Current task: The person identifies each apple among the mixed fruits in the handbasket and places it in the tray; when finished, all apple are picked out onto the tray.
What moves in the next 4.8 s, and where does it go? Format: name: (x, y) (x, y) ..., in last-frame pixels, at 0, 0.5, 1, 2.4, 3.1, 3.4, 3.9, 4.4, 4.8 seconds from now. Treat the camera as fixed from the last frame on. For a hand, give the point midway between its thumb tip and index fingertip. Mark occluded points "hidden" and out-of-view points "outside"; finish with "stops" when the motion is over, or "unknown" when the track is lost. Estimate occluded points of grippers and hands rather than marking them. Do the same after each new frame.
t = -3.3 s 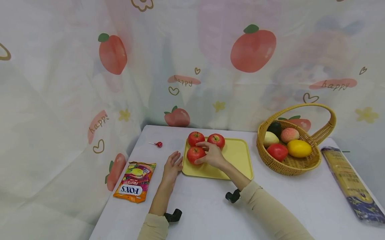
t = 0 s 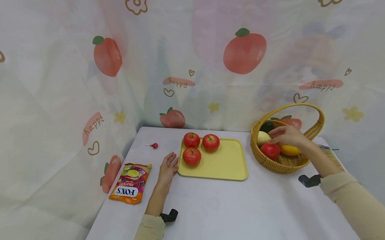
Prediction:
red apple: (270, 151) (270, 151) (270, 151) (273, 142) (277, 138) (276, 139) (274, 139) (269, 141) (263, 141)
right hand: (274, 137) (279, 142) (277, 144) (280, 135) (287, 130) (287, 131) (286, 132) (281, 133) (272, 132)

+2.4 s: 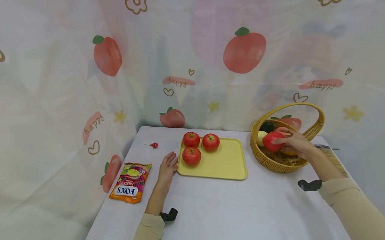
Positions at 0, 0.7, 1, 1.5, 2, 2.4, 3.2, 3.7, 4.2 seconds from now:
red apple: (273, 141) (276, 138) (276, 139) (273, 139) (269, 140) (262, 140) (242, 145) (230, 149) (223, 152)
right hand: (280, 134) (287, 129) (287, 130) (286, 131) (280, 132) (272, 132) (248, 139) (235, 143) (229, 148)

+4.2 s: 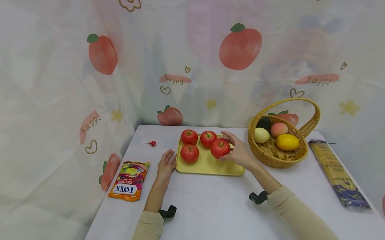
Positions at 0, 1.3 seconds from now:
red apple: (220, 149) (212, 154)
right hand: (226, 145) (218, 150)

